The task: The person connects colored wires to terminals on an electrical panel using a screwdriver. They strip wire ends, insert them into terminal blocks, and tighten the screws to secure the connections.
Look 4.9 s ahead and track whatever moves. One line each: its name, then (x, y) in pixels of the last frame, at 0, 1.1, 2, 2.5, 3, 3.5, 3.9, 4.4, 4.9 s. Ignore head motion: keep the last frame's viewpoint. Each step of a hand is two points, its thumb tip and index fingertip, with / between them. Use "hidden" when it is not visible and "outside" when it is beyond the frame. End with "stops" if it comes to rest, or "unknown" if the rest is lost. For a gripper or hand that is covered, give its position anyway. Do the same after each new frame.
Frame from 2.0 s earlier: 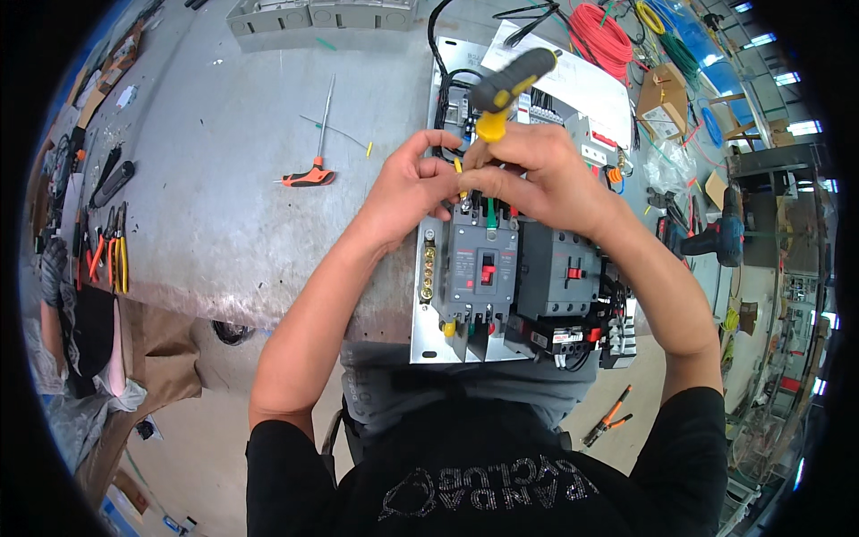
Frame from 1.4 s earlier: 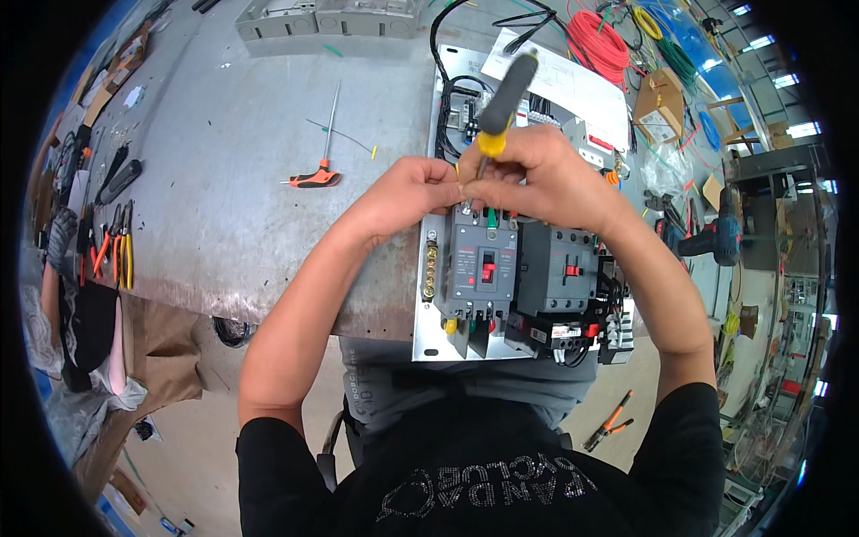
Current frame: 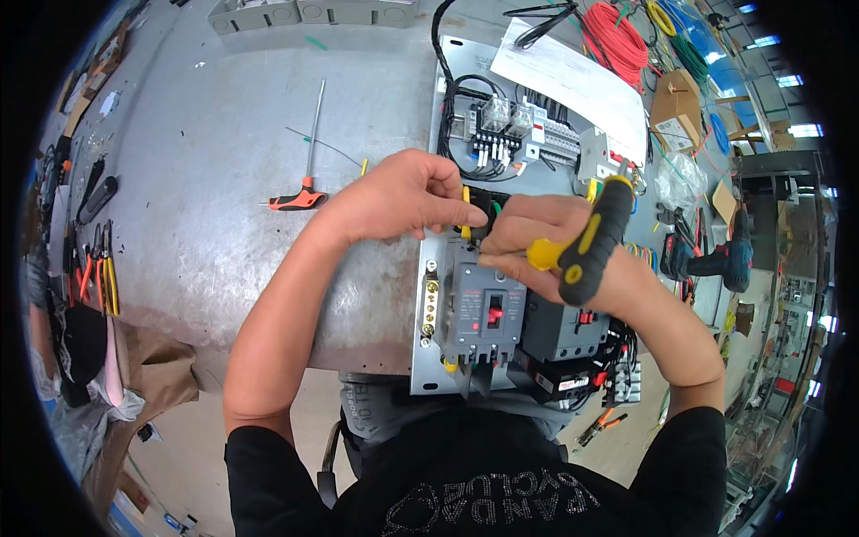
yellow and black T-handle hex wrench: (569, 252) (596, 311) (563, 284) (564, 279) (566, 276) (572, 249) (553, 254) stops
left hand: (475, 215)/(453, 216) (485, 223)/(473, 209) (488, 217)/(474, 201) (491, 216)/(475, 199) (491, 217)/(476, 198) (487, 220)/(473, 198) (478, 218)/(471, 197) (478, 220)/(464, 198) (479, 220)/(463, 198)
right hand: (496, 268)/(500, 251) (525, 319)/(517, 214) (583, 391)/(560, 267) (586, 368)/(568, 192) (599, 304)/(610, 238) (562, 310)/(596, 253) (595, 282)/(587, 212) (607, 274)/(594, 218) (588, 263)/(605, 194)

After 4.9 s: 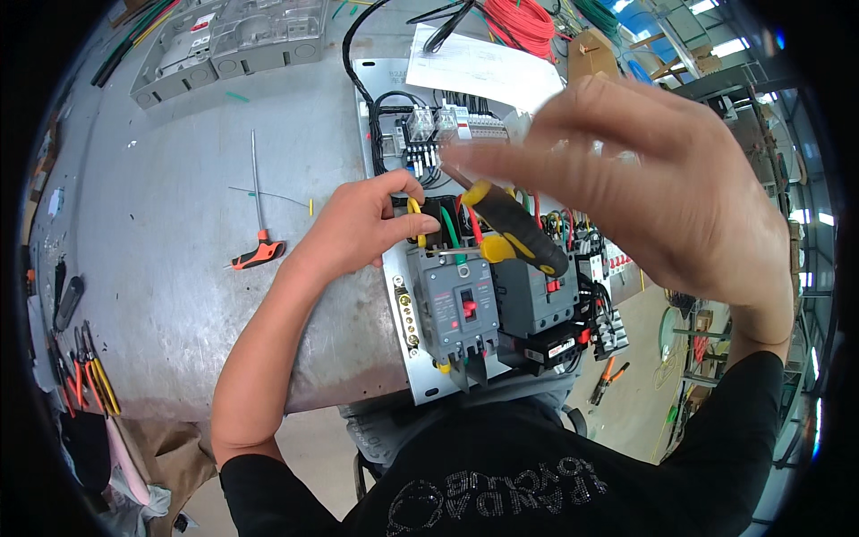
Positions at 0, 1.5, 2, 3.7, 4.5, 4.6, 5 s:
yellow and black T-handle hex wrench: (507, 239) (503, 157) (495, 244) (500, 235) (470, 225) (467, 224) (513, 233)
left hand: (430, 226)/(410, 210) (430, 220)/(415, 210) (429, 221)/(413, 210) (430, 222)/(417, 208) (439, 230)/(432, 222) (424, 223)/(421, 211) (409, 215)/(412, 204)
right hand: (537, 239)/(536, 174) (499, 215)/(475, 147) (512, 276)/(569, 247) (510, 239)/(465, 200) (510, 237)/(498, 152) (458, 205)/(503, 157) (526, 208)/(528, 188)

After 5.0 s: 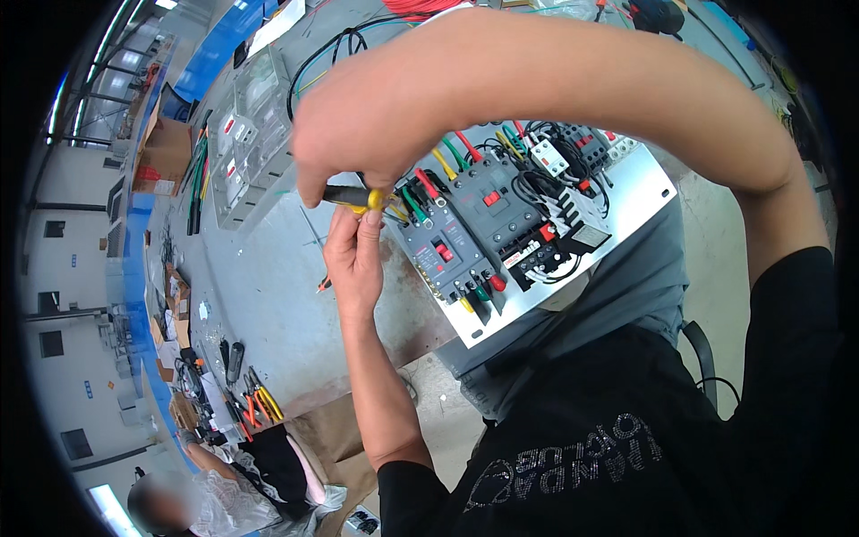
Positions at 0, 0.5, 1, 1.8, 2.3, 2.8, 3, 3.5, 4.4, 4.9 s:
yellow and black T-handle hex wrench: (362, 199) (355, 209) (362, 202) (354, 205) (340, 199) (362, 200) (374, 211) (377, 189) (380, 210) (378, 193)
left hand: (370, 212)/(379, 202) (377, 220)/(387, 213) (386, 219)/(395, 210) (396, 203)/(401, 192) (409, 201)/(408, 190) stops
right hand: (353, 182)/(356, 166) (347, 179)/(300, 198) (350, 191)/(363, 167) (335, 201)/(311, 202) (373, 173)/(309, 177) (363, 183)/(344, 193) (399, 174)/(355, 198) (369, 200)/(399, 170) (398, 187)/(351, 179) (367, 195)/(396, 171)

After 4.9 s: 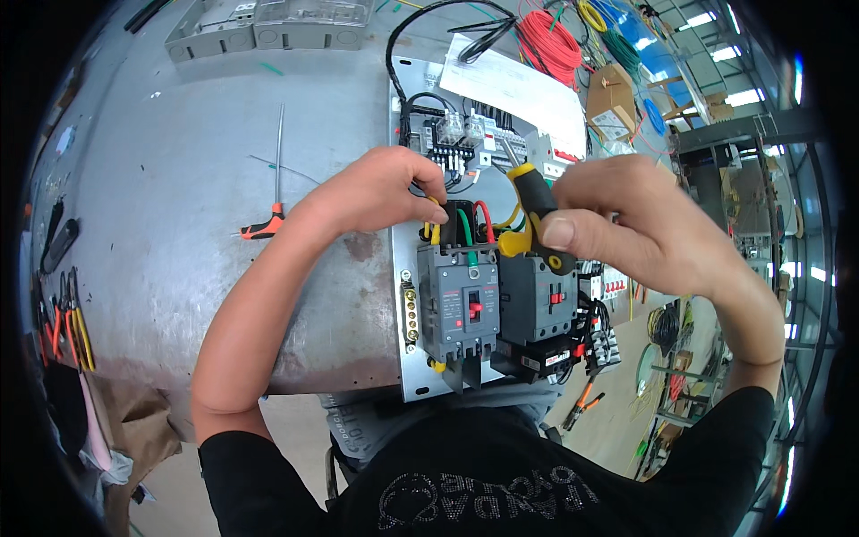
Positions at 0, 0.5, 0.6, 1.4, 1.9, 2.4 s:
yellow and black T-handle hex wrench: (529, 235) (543, 237) (540, 234) (529, 220) (546, 245) (534, 255)
right hand: (546, 240)/(554, 229) (521, 218)/(581, 259) (531, 217)/(561, 245) (569, 248)/(538, 200) (549, 250)/(562, 214) (527, 292)/(484, 243)

